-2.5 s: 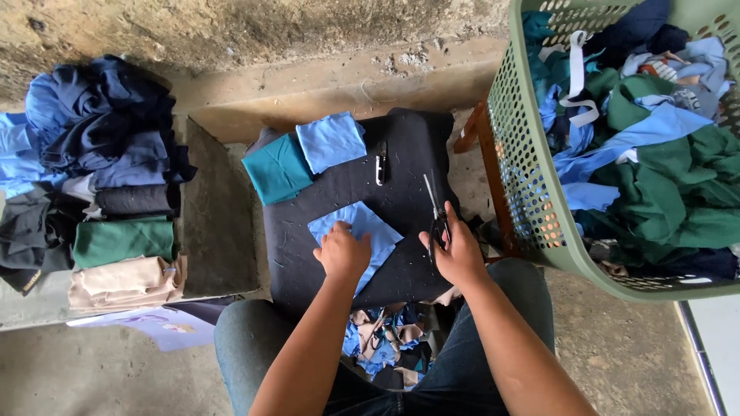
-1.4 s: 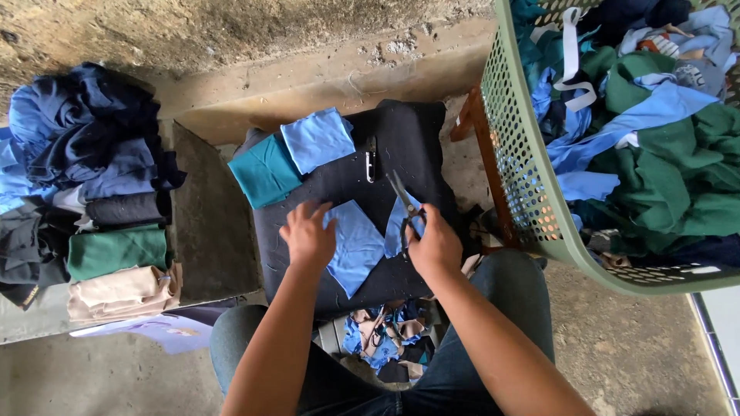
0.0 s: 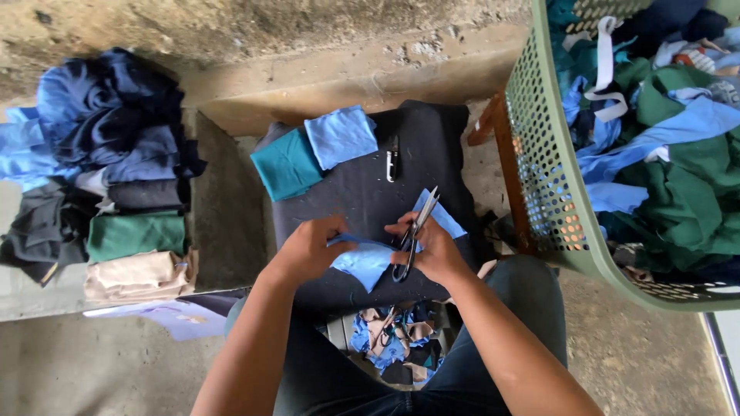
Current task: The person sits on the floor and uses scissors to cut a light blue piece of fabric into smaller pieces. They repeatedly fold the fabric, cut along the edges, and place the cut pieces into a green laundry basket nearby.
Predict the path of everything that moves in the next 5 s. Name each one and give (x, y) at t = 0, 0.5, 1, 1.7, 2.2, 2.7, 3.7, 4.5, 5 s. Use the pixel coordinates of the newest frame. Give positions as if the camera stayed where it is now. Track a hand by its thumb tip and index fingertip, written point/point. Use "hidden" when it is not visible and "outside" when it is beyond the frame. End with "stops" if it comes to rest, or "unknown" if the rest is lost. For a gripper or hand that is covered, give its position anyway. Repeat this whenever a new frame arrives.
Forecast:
black-handled scissors: (414, 231) (400, 259) (400, 287) (424, 319) (423, 322) (414, 359) (410, 361) stops
light blue rectangular fabric piece: (365, 260) (347, 298) (351, 329) (364, 334) (368, 334) (373, 355) (363, 352) stops
left hand: (352, 242)/(346, 243) (325, 290)/(321, 283) (347, 354)/(338, 343) (369, 336)/(357, 331) (373, 340)/(365, 329) (377, 356)/(373, 341) (379, 357)/(378, 345) stops
right hand: (387, 258)/(399, 222) (380, 284)/(383, 251) (371, 316)/(377, 280) (397, 336)/(405, 305) (401, 344)/(402, 312) (387, 396)/(391, 341) (397, 405)/(405, 331) (396, 398)/(403, 332) (393, 400)/(402, 335)

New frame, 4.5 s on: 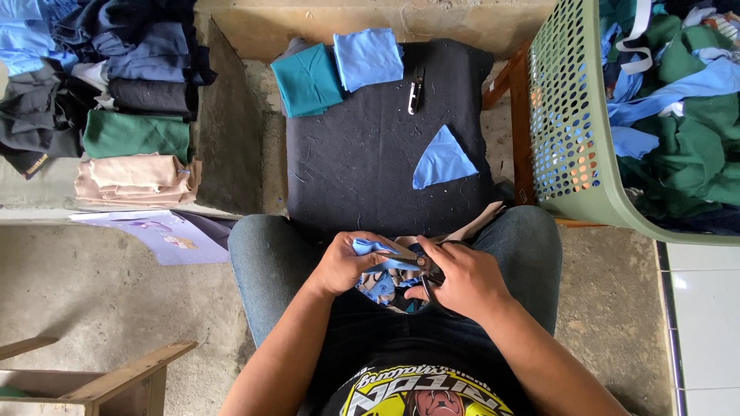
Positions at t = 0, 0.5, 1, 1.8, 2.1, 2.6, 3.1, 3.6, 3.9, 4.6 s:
left hand: (396, 259)/(395, 251) (395, 259)/(394, 250) (390, 256)/(388, 249) (392, 258)/(389, 248) (388, 256)/(387, 249) (387, 253)/(386, 249) (389, 253)/(387, 252) (386, 249)/(380, 256) (386, 250)/(380, 257) (389, 258)/(388, 258)

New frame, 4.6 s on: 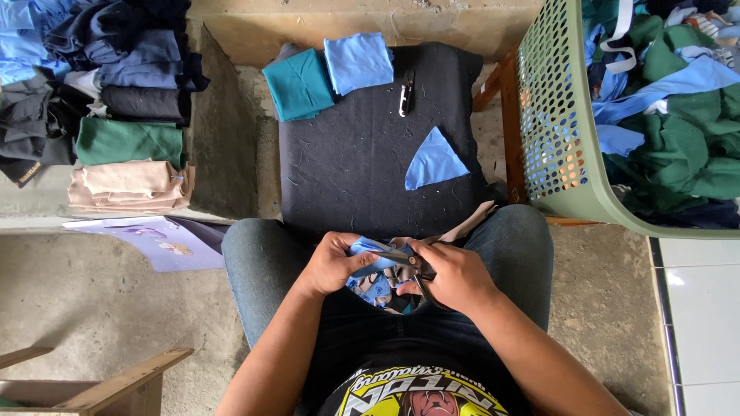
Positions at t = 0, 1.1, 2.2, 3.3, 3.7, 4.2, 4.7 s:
right hand: (393, 293)/(406, 242) (397, 285)/(408, 244) (398, 293)/(408, 243) (392, 281)/(404, 243) (396, 279)/(408, 246) (391, 295)/(402, 242) (385, 290)/(400, 240)

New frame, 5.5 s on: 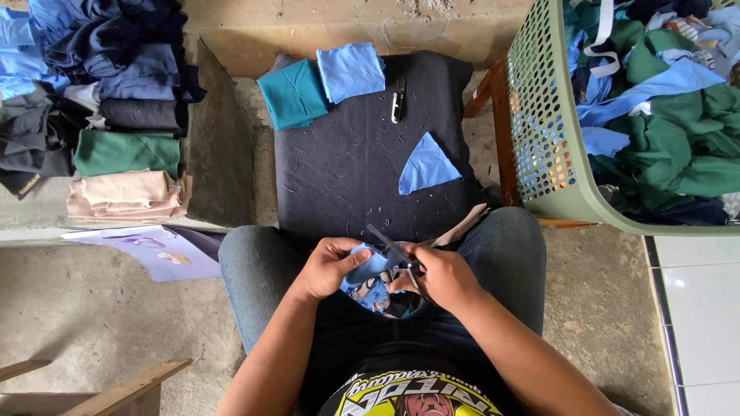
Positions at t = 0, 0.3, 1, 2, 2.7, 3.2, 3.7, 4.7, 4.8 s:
black-handled scissors: (405, 259) (429, 226) (456, 217) (421, 231) (439, 222) (439, 225) (456, 225) (475, 226) (472, 223)
light blue rectangular fabric piece: (368, 263) (375, 271) (385, 250) (368, 246) (380, 242) (379, 253) (387, 253) (394, 254) (395, 253)
left hand: (373, 256)/(375, 263) (360, 243)/(365, 253) (379, 261)/(374, 249) (349, 241)/(355, 232) (341, 259)/(357, 240) (369, 258)/(363, 246) (365, 261)/(375, 264) (349, 254)/(379, 265) (348, 251)/(381, 257)
right hand: (384, 285)/(399, 246) (410, 244)/(410, 224) (421, 239)/(431, 208) (395, 249)/(395, 230) (404, 247)/(415, 211) (410, 258)/(414, 215) (418, 253)/(426, 207) (433, 252)/(443, 208) (436, 252)/(441, 206)

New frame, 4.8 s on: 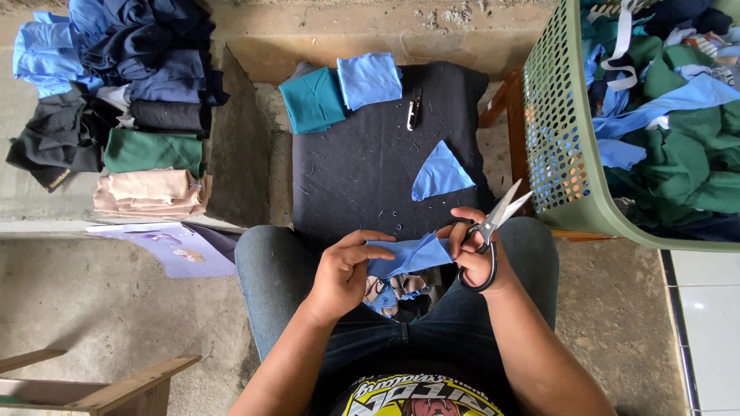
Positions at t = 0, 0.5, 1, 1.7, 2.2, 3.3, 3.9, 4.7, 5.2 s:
black-handled scissors: (486, 230) (487, 217) (452, 230) (466, 227) (432, 252) (438, 224) (424, 226) (435, 137) (432, 56)
light blue rectangular fabric piece: (408, 255) (412, 251) (407, 257) (404, 250) (408, 273) (397, 245) (407, 263) (383, 165) (368, 77)
left hand: (363, 251)/(396, 258) (378, 242)/(406, 252) (375, 245)/(410, 258) (362, 250)/(393, 253) (413, 281)/(412, 263) (398, 247)/(394, 242) (403, 251)/(393, 253) (362, 157)/(368, 161) (347, 97)/(331, 65)
right hand: (449, 257)/(455, 212) (458, 235)/(461, 203) (422, 266)/(424, 217) (428, 248)/(437, 212) (410, 274)/(399, 237) (406, 250)/(422, 197) (412, 259)/(403, 206) (410, 153)/(417, 127) (411, 69)/(424, 41)

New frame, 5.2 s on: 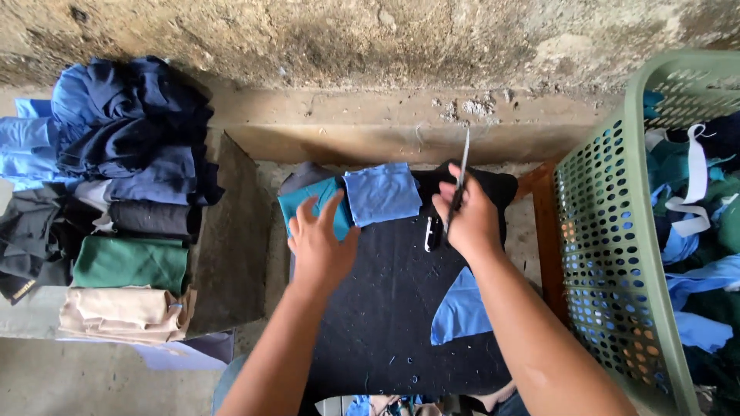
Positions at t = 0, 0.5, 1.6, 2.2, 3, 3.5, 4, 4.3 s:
black-handled scissors: (459, 187) (490, 291) (497, 375) (554, 354) (501, 334) stops
long light blue fabric strip: (705, 281) (705, 281) (705, 281) (705, 281) (705, 281) outside outside (593, 311)
left hand: (356, 232)/(339, 194) (445, 322)/(426, 298) outside/(396, 412) (488, 386)/(496, 375) outside (729, 292)/(711, 262) outside (521, 295)/(542, 296)
right hand: (434, 201)/(450, 168) (487, 305)/(494, 280) (485, 390)/(481, 357) (540, 354)/(541, 339) (498, 357)/(502, 327) (500, 348)/(508, 325) (487, 342)/(506, 331) (493, 339)/(527, 316)

